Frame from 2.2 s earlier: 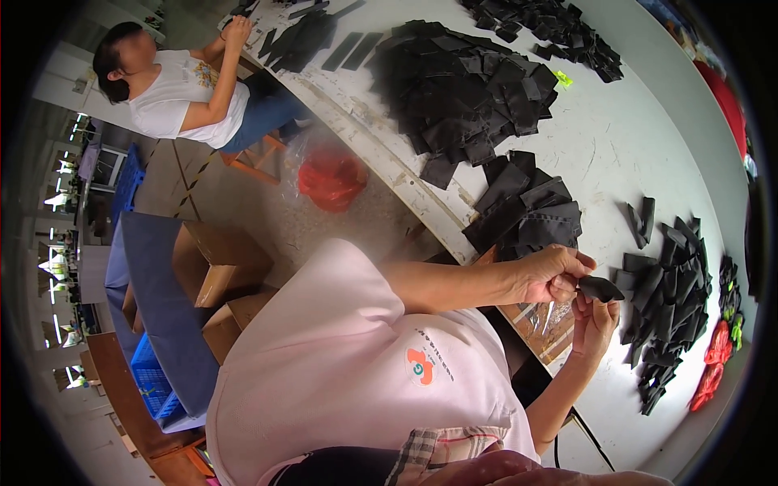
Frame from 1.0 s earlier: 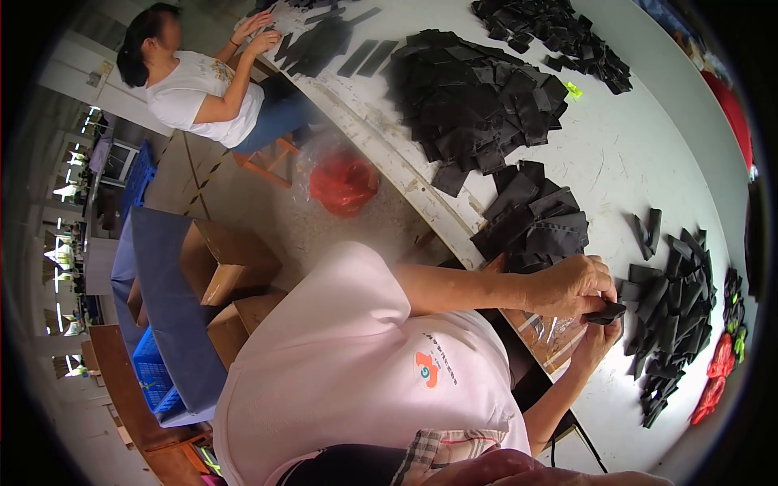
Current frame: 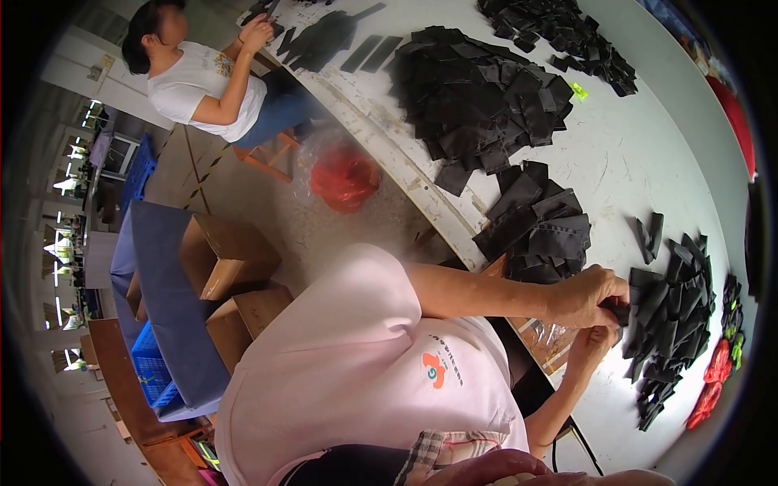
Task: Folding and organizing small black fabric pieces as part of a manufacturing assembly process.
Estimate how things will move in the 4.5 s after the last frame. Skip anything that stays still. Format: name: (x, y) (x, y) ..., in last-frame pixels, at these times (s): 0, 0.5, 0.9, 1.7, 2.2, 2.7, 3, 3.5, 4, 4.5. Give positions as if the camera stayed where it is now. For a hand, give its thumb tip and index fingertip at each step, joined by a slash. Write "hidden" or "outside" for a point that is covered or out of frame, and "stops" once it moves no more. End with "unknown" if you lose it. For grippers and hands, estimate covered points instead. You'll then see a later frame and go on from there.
small black fabric piece: (617, 311) (622, 312) (616, 321) (596, 301) (597, 306) (587, 290) (592, 294) hidden hidden hidden
small black fabric piece: hidden hidden hidden hidden hidden hidden hidden (530, 173) (573, 179) (542, 325)
left hand: (611, 329)/(616, 313) (616, 324)/(623, 317) (610, 323)/(610, 313) (602, 313)/(611, 307) (610, 316)/(615, 309) (605, 284)/(611, 283) (609, 307)/(611, 302) (531, 166)/(520, 149) (567, 172)/(567, 148) (547, 314)/(558, 292)
right hand: (591, 312)/(590, 320) (598, 308)/(596, 310) (581, 315)/(580, 320) (574, 304)/(579, 302) (572, 302)/(578, 303) (567, 298)/(570, 304) (572, 307)/(577, 312) (639, 322)/(618, 309) (550, 309)/(556, 305) (553, 318)/(558, 321)

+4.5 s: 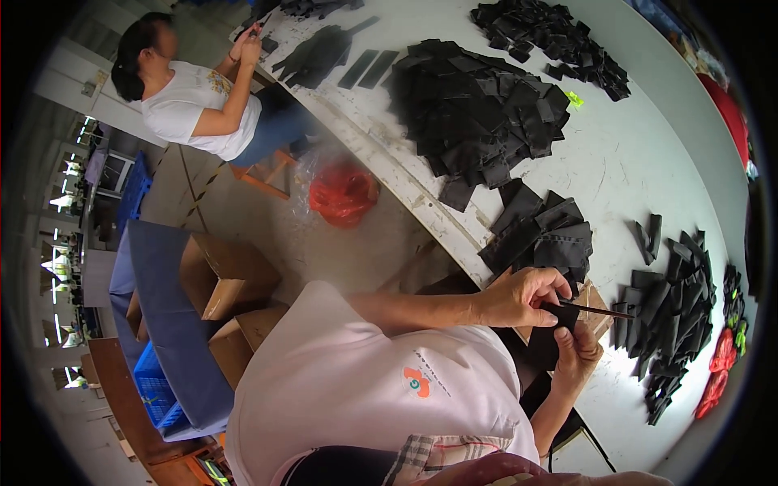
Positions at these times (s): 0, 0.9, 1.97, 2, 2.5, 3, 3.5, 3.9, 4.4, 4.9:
small black fabric piece: (551, 334) (529, 350) (552, 318) (552, 317) (554, 303) (563, 295) (558, 294) (544, 349) (583, 337) (600, 302)
left hand: (555, 324)/(565, 301) (532, 330)/(533, 331) (548, 316)/(550, 312) (549, 315)/(550, 312) (546, 293)/(545, 295) (541, 312)/(552, 296) (544, 293)/(551, 283) (539, 352)/(564, 338) (581, 332)/(585, 326) (597, 286)/(613, 290)
right hand: (561, 327)/(566, 329) (536, 344)/(544, 346) (554, 316)/(557, 313) (554, 316)/(557, 313) (552, 308)/(557, 304) (557, 311)/(561, 306) (561, 306)/(555, 311) (565, 337)/(562, 321) (597, 337)/(589, 344) (616, 301)/(599, 314)

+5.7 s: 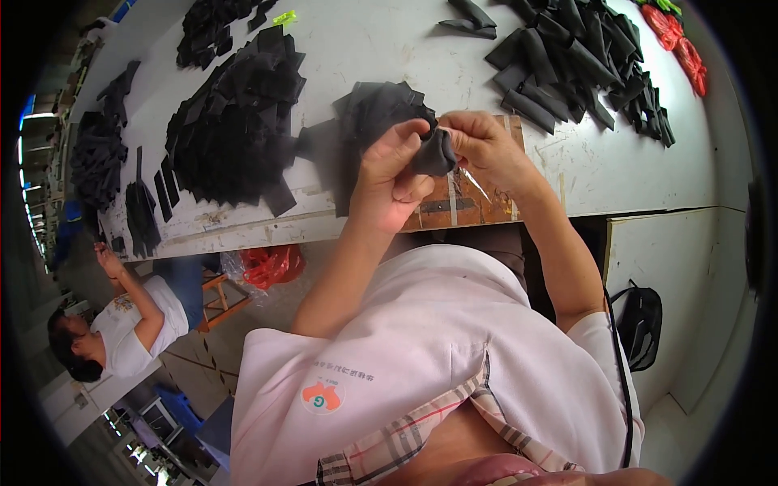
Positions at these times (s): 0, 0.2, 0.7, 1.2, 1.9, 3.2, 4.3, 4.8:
small black fabric piece: (435, 152) (441, 151) (431, 149) (454, 141) (430, 148) hidden hidden hidden
small black fabric piece: (319, 141) (319, 141) (319, 141) (319, 141) (319, 141) (310, 139) (388, 211) (380, 212)
left hand: (403, 142)/(428, 123) (428, 144)/(420, 118) (418, 160)/(419, 150) (473, 156)/(468, 141) (412, 131)/(420, 119) (293, 146)/(285, 143) (366, 219)/(374, 213) (371, 211)/(373, 209)
right hand: (436, 131)/(445, 154) (452, 130)/(451, 155) (448, 183)/(466, 163) (448, 173)/(455, 172) (432, 170)/(452, 166) (406, 204)/(416, 195) (416, 218)/(418, 208) (402, 236)/(405, 205)

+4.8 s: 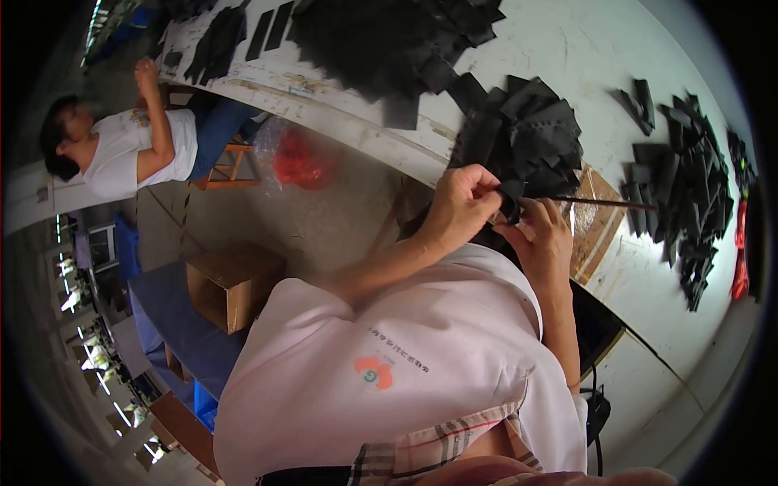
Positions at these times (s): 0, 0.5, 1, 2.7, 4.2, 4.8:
small black fabric piece: (509, 199) (525, 212) (518, 207) (512, 215) (585, 242) (611, 200)
left hand: (500, 193)/(500, 191) (519, 214)/(517, 208) (511, 206)/(508, 197) (514, 210)/(519, 195) (574, 234)/(579, 223) (598, 165)/(609, 173)
right hand: (502, 231)/(523, 208) (528, 215)/(529, 212) (526, 216)/(527, 205) (532, 208)/(533, 217) (587, 236)/(590, 242) (619, 194)/(605, 209)

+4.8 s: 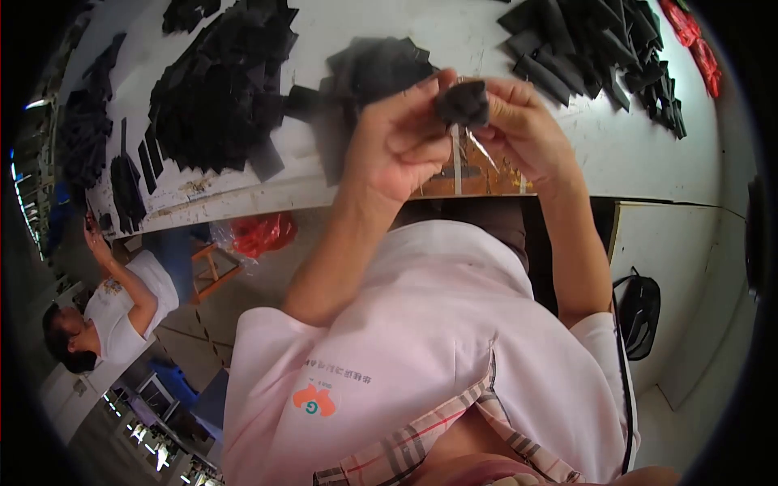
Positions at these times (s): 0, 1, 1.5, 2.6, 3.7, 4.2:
small black fabric piece: (462, 104) (446, 94) (461, 95) (491, 99) (487, 105) (446, 97)
left hand: (424, 81)/(447, 77) (398, 83)/(416, 65) (448, 92)/(453, 79) (484, 109)/(479, 96) (492, 102)/(492, 81) (397, 82)/(411, 67)
right hand: (474, 89)/(473, 116) (450, 83)/(461, 119) (478, 103)/(478, 81) (487, 134)/(485, 132) (458, 133)/(469, 127) (457, 123)/(477, 118)

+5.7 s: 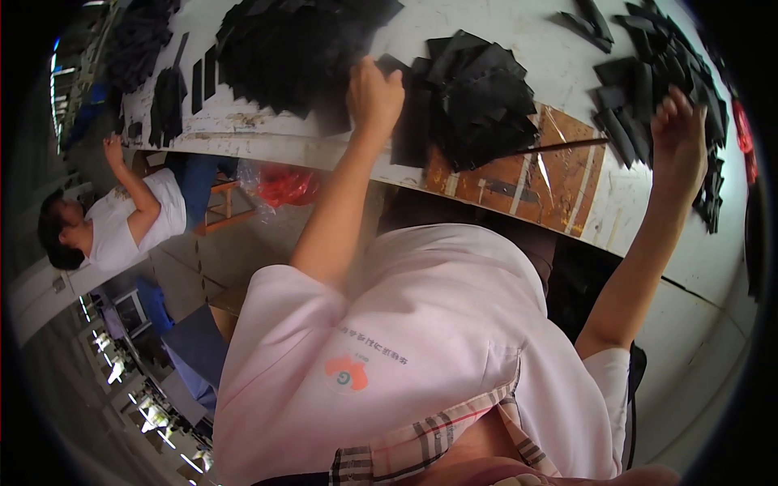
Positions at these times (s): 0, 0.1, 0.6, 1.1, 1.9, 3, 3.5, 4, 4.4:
small black fabric piece: (393, 69) (390, 71) (389, 68) (517, 212) (483, 215) (455, 174) (474, 216) (481, 190) (517, 237)
left hand: (396, 72)/(378, 61) (390, 71)/(377, 63) (419, 66)/(388, 31) (505, 180)/(508, 155) (476, 196)/(484, 188) (460, 170)/(461, 153) (466, 209)/(481, 181) (469, 182)/(484, 171) (502, 212)/(512, 195)
right hand: (697, 113)/(670, 96) (664, 137)/(642, 127) (533, 181)/(538, 176) (530, 195)/(528, 185) (504, 203)/(500, 189) (484, 172)/(484, 176) (507, 176)/(490, 170) (503, 181)/(508, 181) (541, 206)/(530, 218)

